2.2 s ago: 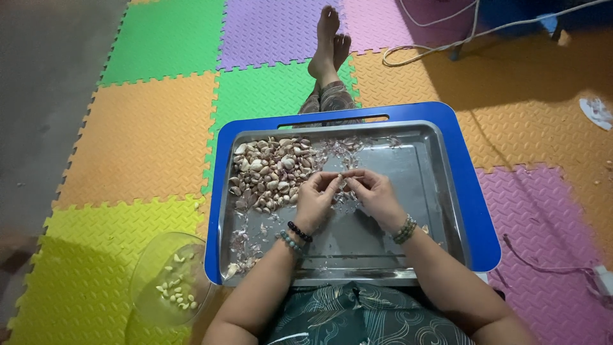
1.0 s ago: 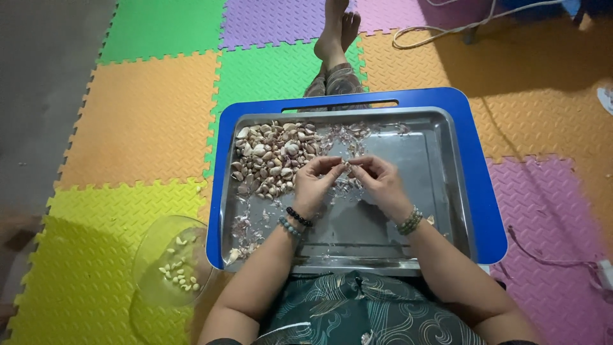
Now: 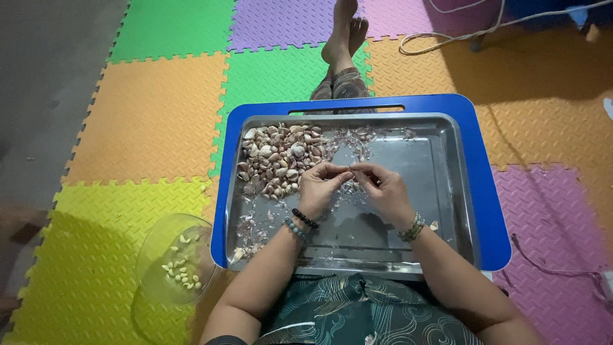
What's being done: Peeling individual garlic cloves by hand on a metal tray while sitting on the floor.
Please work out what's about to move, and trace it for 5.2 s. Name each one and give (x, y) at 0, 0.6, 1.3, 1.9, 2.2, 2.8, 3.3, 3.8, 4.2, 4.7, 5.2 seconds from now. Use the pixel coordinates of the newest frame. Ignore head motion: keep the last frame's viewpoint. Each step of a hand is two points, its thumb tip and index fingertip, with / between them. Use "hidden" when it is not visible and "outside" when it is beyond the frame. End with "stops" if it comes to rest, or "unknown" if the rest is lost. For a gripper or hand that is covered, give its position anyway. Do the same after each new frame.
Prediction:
small garlic clove: (350, 171) (352, 167) (351, 166) (342, 160) (349, 163) (350, 166) (352, 168) (354, 167) (352, 164) stops
left hand: (355, 174)/(348, 168) (355, 170)/(352, 161) (347, 164)/(349, 161) (336, 159)/(339, 154) (349, 167)/(346, 160) (353, 169)/(349, 166) (354, 172)/(350, 168) (355, 172)/(350, 169) (351, 167)/(348, 162) stops

